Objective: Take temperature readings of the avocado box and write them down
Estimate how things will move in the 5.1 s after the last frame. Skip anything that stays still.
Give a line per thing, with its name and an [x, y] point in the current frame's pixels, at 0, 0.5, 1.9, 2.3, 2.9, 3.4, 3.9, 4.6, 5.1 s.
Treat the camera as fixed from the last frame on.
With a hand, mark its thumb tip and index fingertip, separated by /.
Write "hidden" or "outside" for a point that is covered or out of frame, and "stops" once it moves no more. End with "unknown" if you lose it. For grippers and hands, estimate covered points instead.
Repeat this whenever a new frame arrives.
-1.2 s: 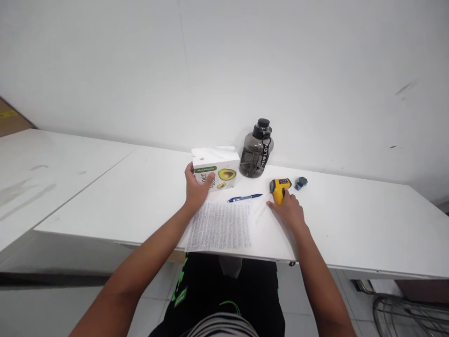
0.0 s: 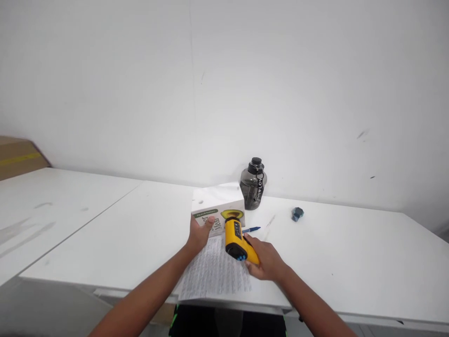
white avocado box: [218, 211] [225, 210] [225, 209] [225, 209] [221, 205] [213, 201] stops
yellow infrared thermometer: [238, 242] [240, 239] [240, 239] [239, 238] [247, 228] [270, 212] [270, 213] [271, 213] [267, 211]
left hand: [212, 214]/[206, 204] [218, 216]/[207, 205] [217, 215]/[208, 202] [218, 216]/[208, 203] [216, 211]/[202, 201] [213, 207]/[197, 201] stops
right hand: [245, 262]/[243, 234] [249, 259]/[247, 232] [251, 258]/[248, 232] [251, 258]/[247, 233] [253, 245]/[253, 225] [271, 223]/[268, 219] [272, 226]/[268, 221] [273, 225]/[268, 218] [270, 225]/[272, 213]

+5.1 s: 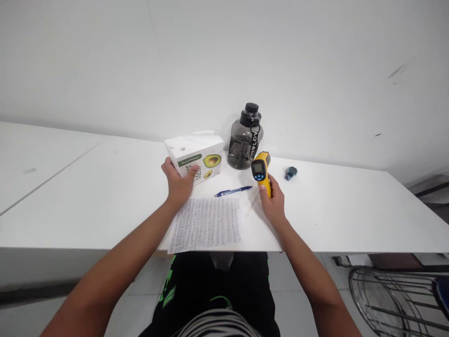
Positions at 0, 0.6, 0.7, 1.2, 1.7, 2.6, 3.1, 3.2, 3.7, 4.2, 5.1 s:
yellow infrared thermometer: [262, 171] [253, 178] stops
blue pen: [234, 191] [234, 191] [230, 194] [264, 169] [261, 206] [251, 203] [253, 202] [253, 202] [253, 201] [253, 202] [259, 205]
left hand: [197, 166]/[176, 157] [200, 166]/[171, 153] [200, 167]/[164, 151] [223, 203]/[224, 200] [235, 221]/[239, 191] [234, 222]/[238, 201] [234, 223]/[238, 201] [234, 223]/[238, 201] [234, 223]/[238, 201] [234, 223]/[238, 201] [233, 223]/[238, 197]
right hand: [261, 185]/[263, 173] [255, 188]/[253, 179] [248, 192]/[244, 185] [267, 182]/[272, 171] [245, 195]/[242, 204] [235, 202]/[246, 211] [236, 202]/[248, 211] [235, 200]/[247, 210] [237, 200]/[247, 209] [237, 200]/[248, 209] [239, 197]/[238, 199]

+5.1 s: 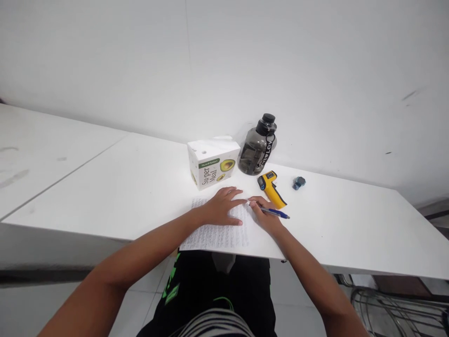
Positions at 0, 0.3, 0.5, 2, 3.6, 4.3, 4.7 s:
white avocado box: [214, 163] [214, 163] [214, 163] [214, 163] hidden [226, 171] [227, 172]
yellow infrared thermometer: [270, 187] [270, 187] [270, 187] [270, 187] [267, 183] [243, 200] [245, 198]
blue pen: [271, 211] [262, 211] [246, 207] [251, 201] [243, 196] stops
left hand: [242, 226]/[247, 201] [242, 212]/[245, 198] [238, 203]/[238, 198] [242, 213]/[237, 208] unknown
right hand: [250, 201]/[247, 203] [255, 199]/[252, 191] [257, 200]/[253, 192] [263, 196]/[260, 189] [265, 195]/[267, 192] [252, 223]/[245, 202] [254, 219]/[252, 190]

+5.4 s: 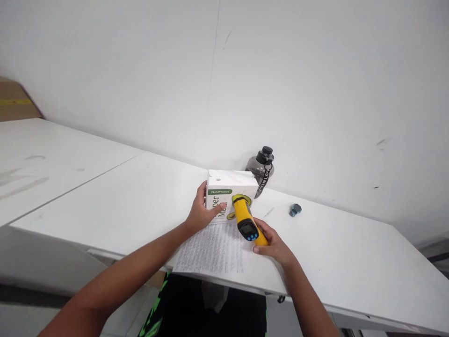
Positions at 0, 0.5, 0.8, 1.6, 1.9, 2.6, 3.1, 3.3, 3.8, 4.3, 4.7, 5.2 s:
white avocado box: [232, 195] [231, 193] [231, 195] [215, 185] [218, 184] [219, 184] [220, 184] stops
yellow infrared thermometer: [246, 221] [247, 222] [247, 225] [290, 199] [306, 200] [307, 201] [294, 202] [272, 205] [264, 209] stops
blue pen: [242, 219] [242, 219] [242, 219] [242, 219] [242, 219] [242, 219] [242, 219] [242, 219] [242, 219] [243, 218] [285, 202] [265, 235]
left hand: [225, 203]/[209, 181] [225, 203]/[208, 182] [225, 205]/[208, 182] [218, 190]/[198, 173] [221, 193]/[201, 174] unknown
right hand: [252, 251]/[246, 219] [254, 249]/[249, 219] [254, 250]/[248, 220] [272, 219]/[277, 199] [280, 217]/[283, 197] [276, 219]/[281, 199] [273, 216]/[278, 201] [263, 218]/[271, 207] [263, 221]/[268, 209] [256, 222]/[250, 221] [281, 210]/[276, 210] [252, 223]/[253, 224]

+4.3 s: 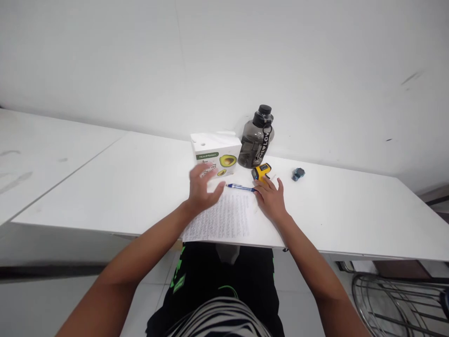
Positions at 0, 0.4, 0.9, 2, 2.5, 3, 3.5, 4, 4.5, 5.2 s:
blue pen: [243, 188] [285, 166] [266, 201] [261, 199] [260, 198] [260, 197] [259, 197] [258, 196] [255, 204] [242, 192]
left hand: [223, 181]/[216, 165] [241, 217]/[246, 198] [236, 220]/[242, 198] [239, 214]/[243, 198] [239, 215]/[243, 198] [238, 214]/[243, 198] [239, 214]/[243, 198] [239, 215]/[243, 199] [239, 215]/[243, 198] [239, 214]/[242, 190]
right hand: [257, 190]/[251, 190] [281, 175]/[276, 176] [252, 191]/[254, 192] [243, 203]/[246, 208] [243, 205]/[247, 208] [244, 203]/[247, 207] [244, 203]/[247, 208] [243, 204]/[249, 209] [252, 194]/[251, 189] [255, 193]/[254, 186]

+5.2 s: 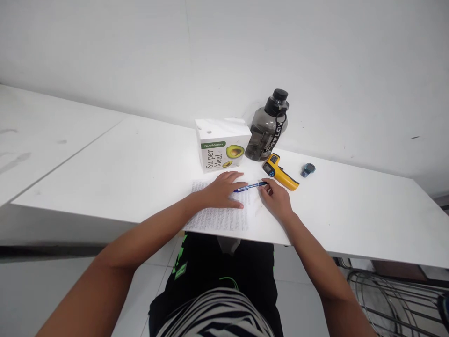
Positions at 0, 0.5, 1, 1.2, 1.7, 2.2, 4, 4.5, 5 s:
white avocado box: [223, 145] [223, 145] [225, 144] [224, 145] [225, 150] [233, 153] [219, 148] stops
yellow infrared thermometer: [278, 171] [273, 167] [273, 167] [272, 164] [250, 179] [253, 181] hidden hidden [287, 162]
left hand: [243, 209]/[247, 184] [244, 202]/[247, 178] [223, 156]/[198, 137] [223, 159]/[201, 138] [224, 161]/[202, 144] [229, 167]/[208, 147] [224, 159]/[203, 147] stops
right hand: [261, 188]/[260, 181] [273, 181]/[271, 178] [275, 176]/[280, 165] [272, 174]/[279, 165] [255, 187]/[253, 173] [256, 188]/[252, 177] unknown

